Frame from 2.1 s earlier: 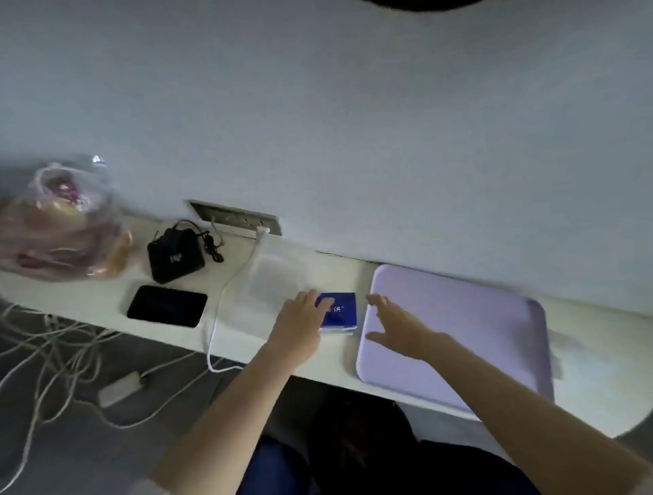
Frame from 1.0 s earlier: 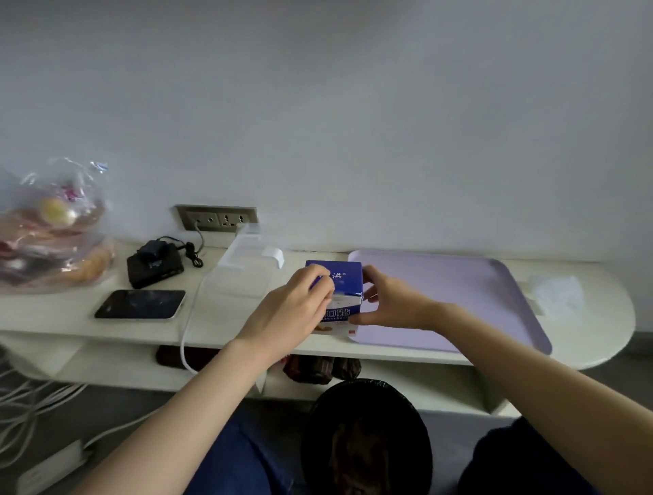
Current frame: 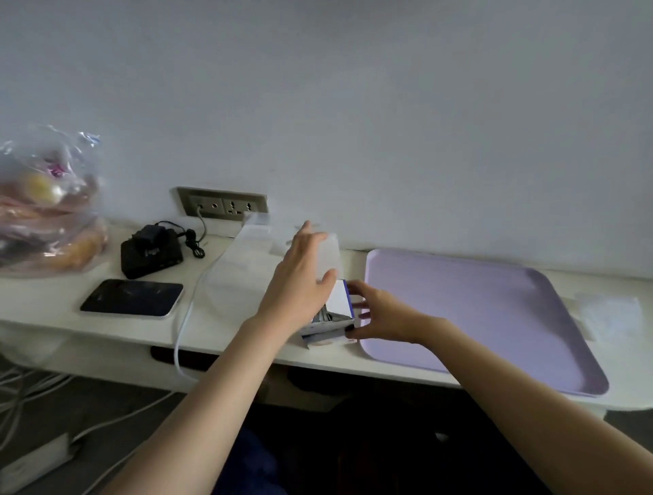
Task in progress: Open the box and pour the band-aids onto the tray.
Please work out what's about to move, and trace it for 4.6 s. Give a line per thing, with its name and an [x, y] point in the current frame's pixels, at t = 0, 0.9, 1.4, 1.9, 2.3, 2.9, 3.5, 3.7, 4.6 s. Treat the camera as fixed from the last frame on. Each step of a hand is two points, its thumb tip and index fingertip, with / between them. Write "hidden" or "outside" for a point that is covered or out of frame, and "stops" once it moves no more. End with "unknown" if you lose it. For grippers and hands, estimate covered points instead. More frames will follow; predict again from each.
blue and white band-aid box: [331, 313] [332, 314] [338, 310] [351, 295] [359, 294] [370, 290] [378, 289] stops
bunch of wrapped band-aids: hidden hidden hidden [369, 282] [382, 277] [449, 269] [472, 311] stops
left hand: [331, 266]/[325, 232] [302, 287]/[297, 283] [318, 279]/[320, 284] [332, 270]/[333, 275] [338, 267]/[338, 273] [350, 266]/[351, 271] [357, 267]/[358, 273] [361, 270]/[362, 276] [360, 273]/[361, 280]
right hand: [344, 336]/[338, 288] [372, 289]/[357, 280] [352, 299]/[350, 297] [381, 273]/[380, 273] [384, 273]/[394, 276] [467, 260]/[461, 258] [432, 260]/[431, 242] [388, 286]/[383, 286] [380, 280]/[387, 266]

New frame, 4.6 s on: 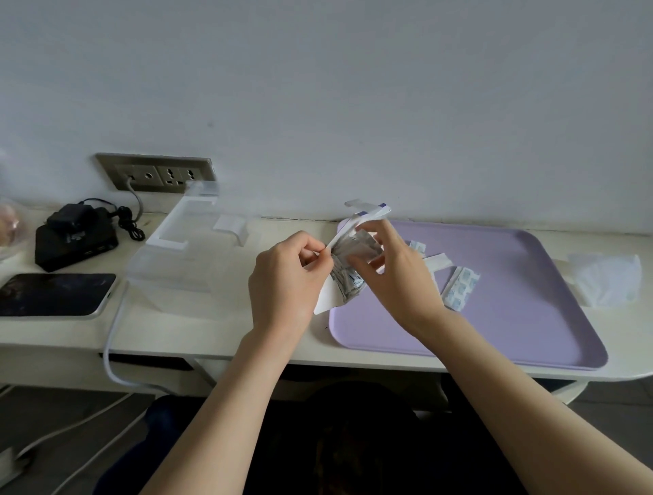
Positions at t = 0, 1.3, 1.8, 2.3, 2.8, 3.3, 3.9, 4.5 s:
blue and white band-aid box: [342, 272] [348, 267] [347, 267] [350, 272] [350, 270] [351, 272] [354, 269] [357, 271]
bunch of wrapped band-aids: [356, 248] [437, 228] [421, 250] [464, 271] stops
bunch of wrapped band-aids: hidden hidden hidden hidden [361, 251] [365, 256] [460, 235] [543, 317]
left hand: [322, 247]/[324, 256] [327, 242]/[325, 252] [326, 243]/[324, 253] [336, 250]/[335, 261] [332, 244]/[331, 255] [334, 246]/[332, 255] [337, 246]/[335, 254] [345, 249]/[345, 258]
right hand: [349, 254]/[357, 237] [458, 209]/[458, 220] [438, 230]/[423, 214] [347, 271]/[343, 265] [365, 246]/[373, 251] [360, 248]/[367, 254] [483, 223]/[480, 232] [364, 276]/[355, 270]

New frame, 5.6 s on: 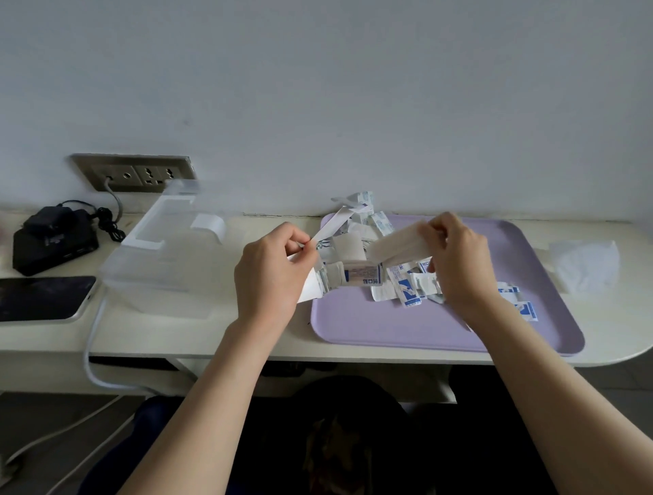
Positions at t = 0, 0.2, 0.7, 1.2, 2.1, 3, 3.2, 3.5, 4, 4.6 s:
bunch of wrapped band-aids: [399, 246] [424, 235] [418, 258] hidden hidden hidden hidden hidden hidden hidden
bunch of wrapped band-aids: hidden hidden hidden hidden hidden hidden [334, 268] [365, 245] [423, 236] [404, 263]
left hand: [307, 238]/[306, 247] [311, 241]/[312, 247] [317, 240]/[316, 247] [315, 240]/[315, 249] [314, 244]/[314, 253] [315, 247]/[313, 255] [314, 246]/[310, 254] [312, 244]/[308, 253] [318, 247]/[316, 255] [313, 244]/[311, 253]
right hand: [426, 221]/[424, 234] [456, 232]/[446, 219] [425, 227]/[441, 238] [347, 259]/[352, 248] [407, 226]/[409, 229] [319, 280]/[324, 285] [334, 261]/[352, 280] [405, 233]/[411, 249] [458, 233]/[445, 227] [328, 274]/[320, 272]

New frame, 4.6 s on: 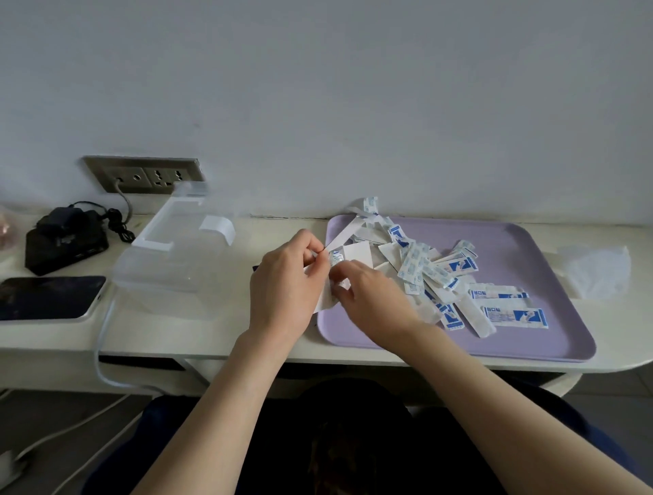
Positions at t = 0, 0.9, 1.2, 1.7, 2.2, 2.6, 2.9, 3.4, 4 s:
blue and white band-aid box: [336, 264] [321, 269] [336, 270] [342, 268] [329, 272] [320, 278] [317, 279] [324, 271] [340, 270]
bunch of wrapped band-aids: hidden [401, 238] [439, 243] [403, 246] [394, 262] [394, 262] [394, 262] hidden hidden
bunch of wrapped band-aids: hidden hidden hidden hidden hidden hidden [324, 269] [384, 235] hidden
left hand: [321, 247]/[318, 256] [301, 249]/[298, 257] [321, 251]/[317, 258] [327, 251]/[325, 258] [317, 248]/[316, 255] [310, 260]/[309, 267] [305, 256]/[303, 263] [305, 248]/[303, 256] [325, 248]/[323, 256]
right hand: [335, 277]/[327, 274] [431, 229]/[426, 232] [458, 227]/[458, 225] [417, 237]/[432, 244] [331, 270]/[331, 267] [311, 298]/[317, 296] [314, 279]/[323, 282] [409, 233]/[417, 247] [347, 273]/[354, 253]

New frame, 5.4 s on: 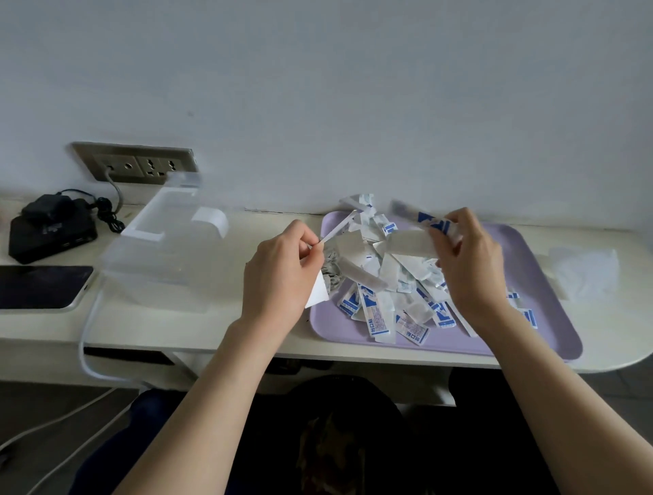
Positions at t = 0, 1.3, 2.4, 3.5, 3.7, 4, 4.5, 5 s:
blue and white band-aid box: [326, 266] [315, 268] [330, 264] [320, 267] [316, 266] [316, 264] [318, 263] [316, 257]
bunch of wrapped band-aids: [424, 221] [472, 323] stops
bunch of wrapped band-aids: hidden hidden [421, 241] [490, 304] stops
bunch of wrapped band-aids: hidden hidden hidden [351, 263] [365, 248] hidden hidden hidden
bunch of wrapped band-aids: hidden hidden hidden hidden hidden hidden [350, 263] [367, 237]
left hand: [316, 239]/[311, 245] [311, 246]/[307, 254] [316, 243]/[312, 251] [305, 243]/[303, 252] [303, 242]/[301, 251] [301, 241]/[298, 250] [303, 241]/[300, 249] [295, 237]/[292, 248]
right hand: [431, 226]/[441, 229] [324, 258]/[329, 255] [449, 227]/[452, 237] [366, 258]/[373, 261] [412, 245]/[401, 245] [405, 237]/[411, 213] [347, 274]/[360, 257] [376, 244]/[376, 216]

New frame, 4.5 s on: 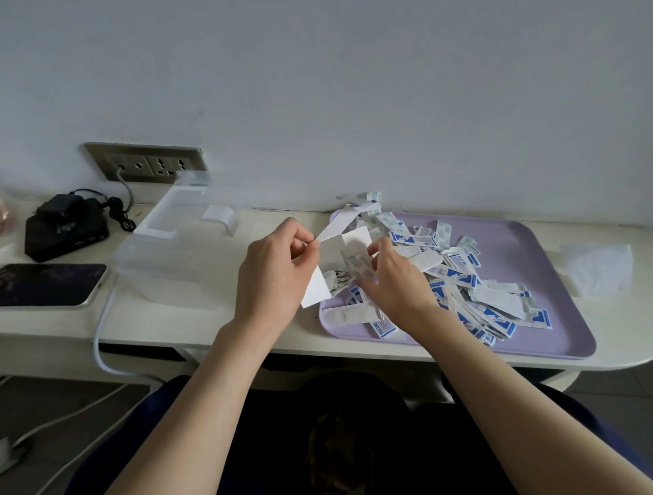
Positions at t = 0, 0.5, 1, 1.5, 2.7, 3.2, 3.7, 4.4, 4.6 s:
blue and white band-aid box: [328, 259] [325, 253] [337, 273] [325, 257] [366, 270] [324, 247] [329, 250] [338, 265] [338, 266]
bunch of wrapped band-aids: [358, 259] [375, 234] hidden hidden hidden hidden hidden hidden hidden
bunch of wrapped band-aids: hidden hidden hidden [349, 252] [486, 250] stops
left hand: [312, 238]/[309, 246] [304, 233]/[302, 244] [327, 252]/[324, 259] [307, 236]/[302, 246] [363, 250]/[355, 256] [294, 220]/[291, 229] [299, 228]/[296, 238] [343, 254]/[341, 262] [342, 257]/[341, 263]
right hand: [355, 271]/[368, 253] [384, 241]/[384, 212] [336, 275]/[344, 274] [380, 228]/[378, 236] [363, 279]/[359, 284] [374, 235]/[399, 253] [433, 241]/[423, 208] [333, 290]/[348, 273] [339, 286]/[350, 279]

